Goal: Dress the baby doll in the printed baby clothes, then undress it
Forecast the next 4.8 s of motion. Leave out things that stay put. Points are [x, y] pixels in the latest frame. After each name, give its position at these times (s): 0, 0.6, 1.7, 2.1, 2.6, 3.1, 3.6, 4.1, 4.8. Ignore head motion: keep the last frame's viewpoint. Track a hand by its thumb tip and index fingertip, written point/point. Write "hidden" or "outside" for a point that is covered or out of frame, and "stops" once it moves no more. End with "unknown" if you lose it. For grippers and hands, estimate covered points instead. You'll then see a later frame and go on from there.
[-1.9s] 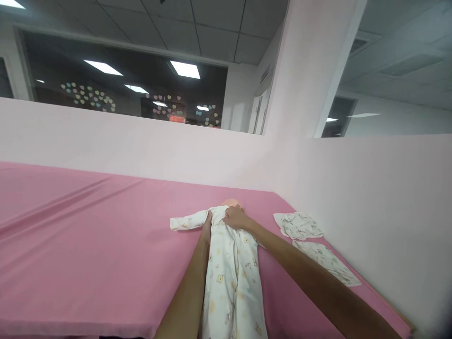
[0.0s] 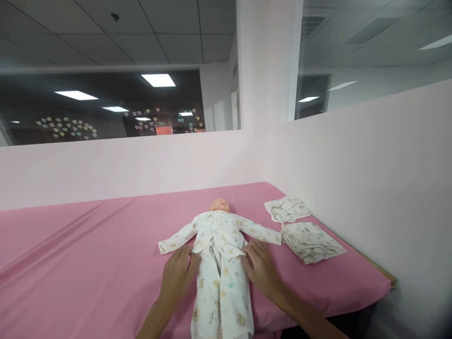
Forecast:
left hand: [193, 253]/[193, 259] [195, 257]/[196, 262] [222, 214]/[219, 213] [220, 212]/[215, 215] [219, 210]/[215, 214] [222, 217]/[218, 217] [218, 224]/[212, 220] [219, 223]/[211, 219] unknown
right hand: [247, 252]/[243, 254] [248, 257]/[241, 255] [250, 243]/[246, 243] stops

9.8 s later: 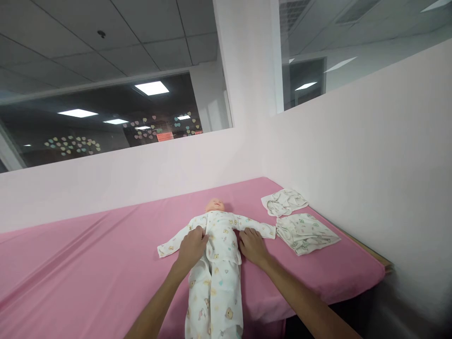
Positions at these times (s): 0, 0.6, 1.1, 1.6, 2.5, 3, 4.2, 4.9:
printed baby shirt: [217, 234] [217, 233] [218, 234] [239, 231] [242, 226] [237, 220] hidden [180, 252]
left hand: [205, 233]/[203, 239] [199, 240]/[205, 241] [214, 225]/[213, 233] [215, 225]/[211, 218] [173, 228]/[172, 232] [189, 228]/[188, 225] unknown
right hand: [243, 240]/[241, 240] [243, 239]/[241, 240] [242, 240]/[240, 240] [257, 212]/[250, 219] [249, 206]/[251, 209] [184, 231]/[187, 228] [198, 218]/[195, 212] [189, 227]/[193, 218]

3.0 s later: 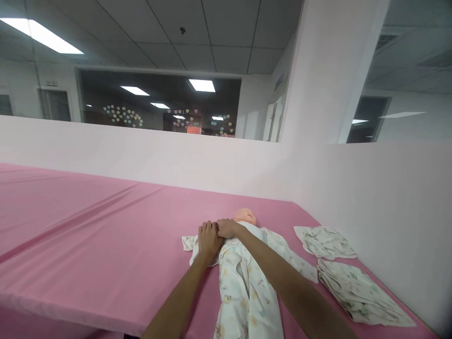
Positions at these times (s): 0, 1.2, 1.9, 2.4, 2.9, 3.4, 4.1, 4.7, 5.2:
printed baby shirt: [273, 243] hidden [206, 252] [277, 258] [277, 260] [275, 260] [282, 261] [284, 272] [287, 273]
right hand: [215, 233]/[217, 230] [231, 225]/[228, 217] [220, 230]/[224, 222] [301, 242]/[298, 247] [310, 259]/[307, 262] [309, 261]/[309, 260] [340, 252]/[334, 249] [298, 255]/[295, 255] [312, 253]/[309, 255]

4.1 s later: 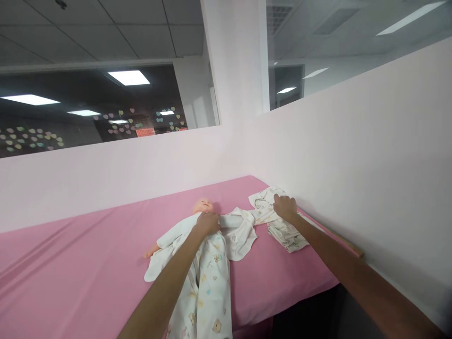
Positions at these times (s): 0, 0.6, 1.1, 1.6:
left hand: [219, 226]/[220, 221] [242, 227]/[239, 220] [242, 226]/[235, 219] [241, 220]/[235, 212]
right hand: [277, 203]/[275, 202] [248, 221]/[247, 221] [258, 213]/[259, 216] [255, 218]/[254, 219]

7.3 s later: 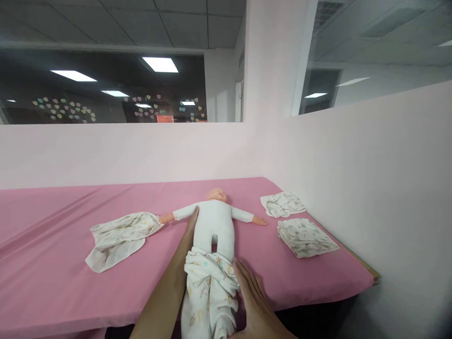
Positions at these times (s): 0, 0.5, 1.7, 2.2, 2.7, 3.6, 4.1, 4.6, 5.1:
printed baby pants: [210, 291] [210, 298] [219, 307] [218, 326] outside [215, 319] [222, 300] [218, 300] [224, 305]
right hand: outside/[234, 264] outside/[234, 263] [232, 300]/[230, 273] [247, 329]/[231, 294] outside/[246, 299] [258, 283]/[263, 289] [261, 251]/[278, 267] [259, 235]/[270, 249] [236, 270]/[257, 281]

